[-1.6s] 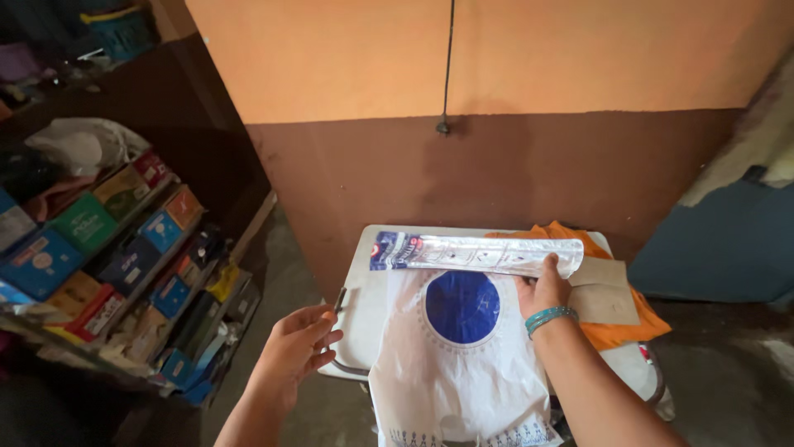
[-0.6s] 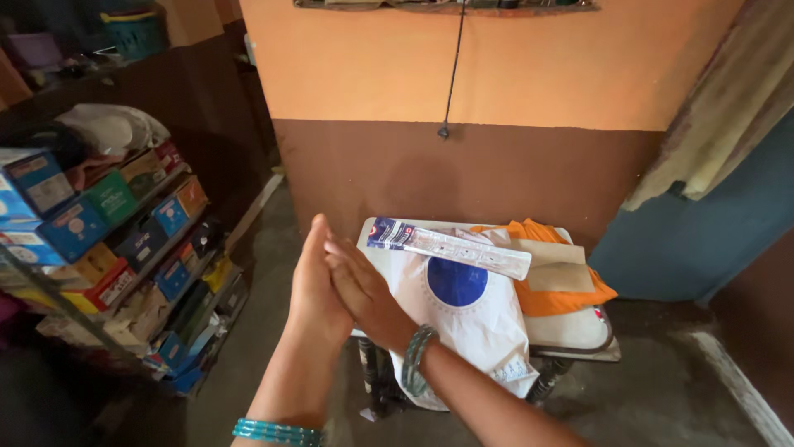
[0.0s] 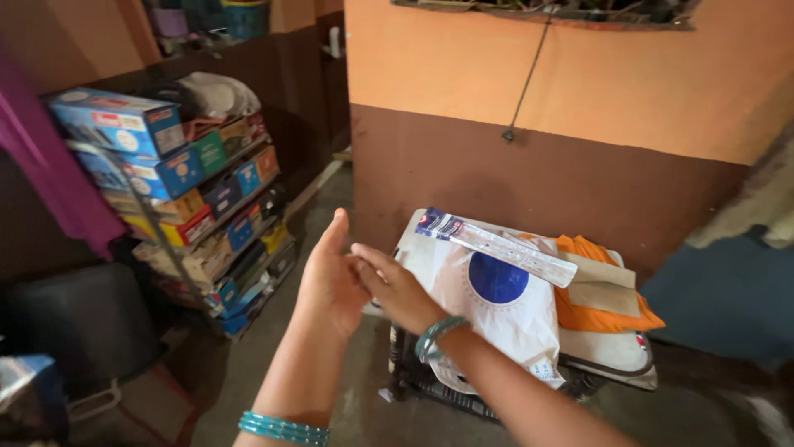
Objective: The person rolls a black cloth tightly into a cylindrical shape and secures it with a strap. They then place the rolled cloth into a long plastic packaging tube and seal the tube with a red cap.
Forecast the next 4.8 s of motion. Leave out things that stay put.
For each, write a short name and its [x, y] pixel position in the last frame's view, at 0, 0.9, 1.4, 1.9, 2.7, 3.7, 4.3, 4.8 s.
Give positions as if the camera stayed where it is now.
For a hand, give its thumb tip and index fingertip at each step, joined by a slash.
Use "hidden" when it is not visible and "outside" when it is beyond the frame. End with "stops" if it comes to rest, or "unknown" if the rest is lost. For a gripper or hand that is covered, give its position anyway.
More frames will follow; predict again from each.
black cloth folding umbrella: hidden hidden hidden [445, 342] [445, 342] [419, 322] [450, 294] [458, 289]
left hand: [336, 215]/[370, 236] [278, 428]/[280, 410] outside/[312, 433] outside/[346, 443] [383, 379]/[386, 373] [407, 365]/[414, 360] stops
right hand: [356, 265]/[351, 246] [345, 428]/[333, 419] [365, 438]/[358, 427] [393, 435]/[385, 423] [433, 377]/[428, 356] [440, 322]/[432, 303] [466, 306]/[477, 281] [479, 300]/[480, 271]

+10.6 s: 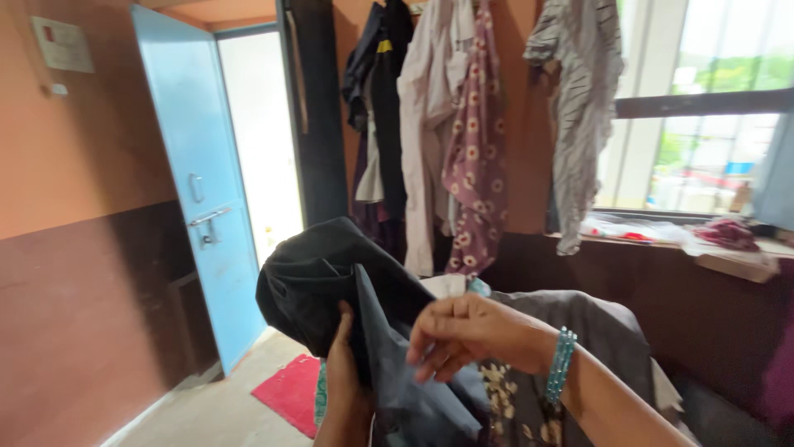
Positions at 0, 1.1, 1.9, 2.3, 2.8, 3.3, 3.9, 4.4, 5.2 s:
black cloth folding umbrella: [372, 329] [337, 295] [329, 298] [312, 324] [288, 332] [271, 324] [249, 334] [234, 348] [240, 347]
left hand: [345, 307]/[376, 310] [317, 266]/[320, 256] [302, 310]/[289, 321] [238, 340]/[235, 344] [223, 360]/[212, 352] [267, 309]/[241, 292] [207, 288]/[201, 284] [215, 300]/[200, 297] [238, 300]/[200, 307]
right hand: [430, 319]/[424, 348] [328, 307]/[330, 299] [326, 277]/[339, 274] [339, 275]/[344, 295] [303, 276]/[298, 301] [280, 282]/[290, 301] [268, 302]/[286, 315] [259, 316]/[269, 314] [231, 359]/[267, 322]

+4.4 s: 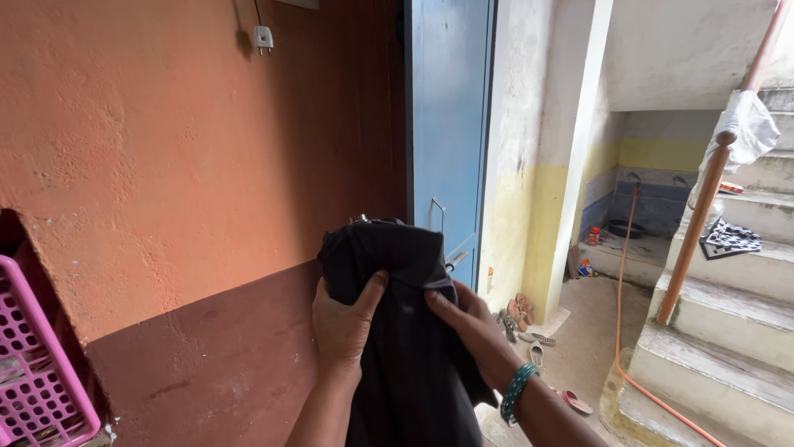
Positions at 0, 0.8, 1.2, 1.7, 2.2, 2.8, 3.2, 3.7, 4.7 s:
black cloth folding umbrella: [399, 335] [402, 332] [425, 335] [438, 348] [432, 350] [429, 345] [445, 349] [445, 348] [426, 365]
left hand: [387, 271]/[360, 260] [410, 272]/[354, 270] [423, 285]/[389, 271] [427, 318]/[399, 317] [417, 313]/[388, 308] [411, 304]/[408, 296] [417, 308]/[415, 297] [417, 293]/[408, 269] [436, 305]/[428, 298]
right hand: [432, 297]/[432, 291] [393, 347]/[428, 300] [430, 327]/[443, 307] [466, 313]/[456, 320] [467, 298]/[444, 317] [471, 301]/[455, 310] [494, 315]/[479, 303] [497, 312]/[479, 351] [468, 315]/[456, 357]

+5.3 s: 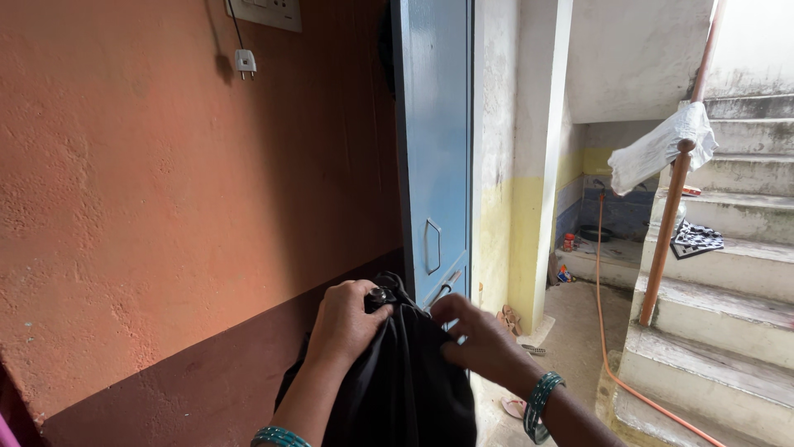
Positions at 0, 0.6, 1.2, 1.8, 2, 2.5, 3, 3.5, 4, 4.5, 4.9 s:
black cloth folding umbrella: [397, 372] [372, 386] [369, 393] [382, 387] [383, 389] [382, 394] [375, 396] stops
left hand: [389, 308]/[381, 296] [354, 312]/[345, 304] [345, 327]/[336, 321] [358, 325]/[352, 322] [364, 326]/[357, 323] [355, 334]/[348, 332] [358, 324]/[347, 334] [360, 326]/[349, 333] [356, 330]/[343, 341] [337, 336]/[326, 347] [350, 334]/[338, 343]
right hand: [448, 351]/[433, 317] [426, 377]/[402, 343] [415, 351]/[413, 342] [431, 360]/[404, 337] [412, 368]/[397, 327] [429, 351]/[447, 348] [409, 369]/[406, 353] [407, 400]/[388, 366] [399, 393]/[403, 379] [410, 359]/[414, 354] [401, 374]/[404, 321]

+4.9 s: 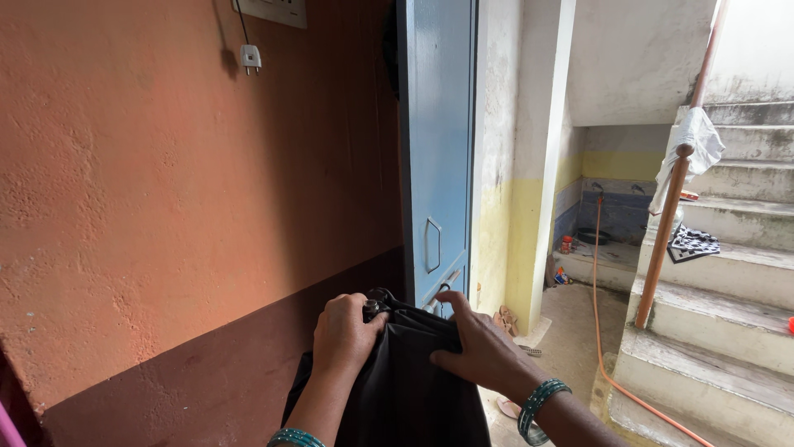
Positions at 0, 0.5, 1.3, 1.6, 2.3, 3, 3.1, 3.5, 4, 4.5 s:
black cloth folding umbrella: [402, 382] [384, 383] [421, 382] [419, 385] [424, 370] [437, 364] [442, 365] [445, 362] [434, 363] [417, 337]
left hand: [383, 315]/[371, 323] [381, 312]/[365, 308] [439, 314]/[439, 299] [448, 313]/[446, 295] [440, 277]/[434, 284] [415, 301]/[396, 276] [416, 302]/[408, 296] [459, 328]/[426, 284] [451, 318]/[430, 305] [416, 259]/[390, 268]
right hand: [434, 359]/[438, 308] [394, 351]/[382, 349] [417, 365]/[451, 283] [417, 366]/[441, 292] [425, 339]/[446, 288] [448, 289]/[456, 299] [447, 287]/[459, 291] [450, 282]/[436, 291] [451, 266]/[416, 281] [429, 280]/[423, 281]

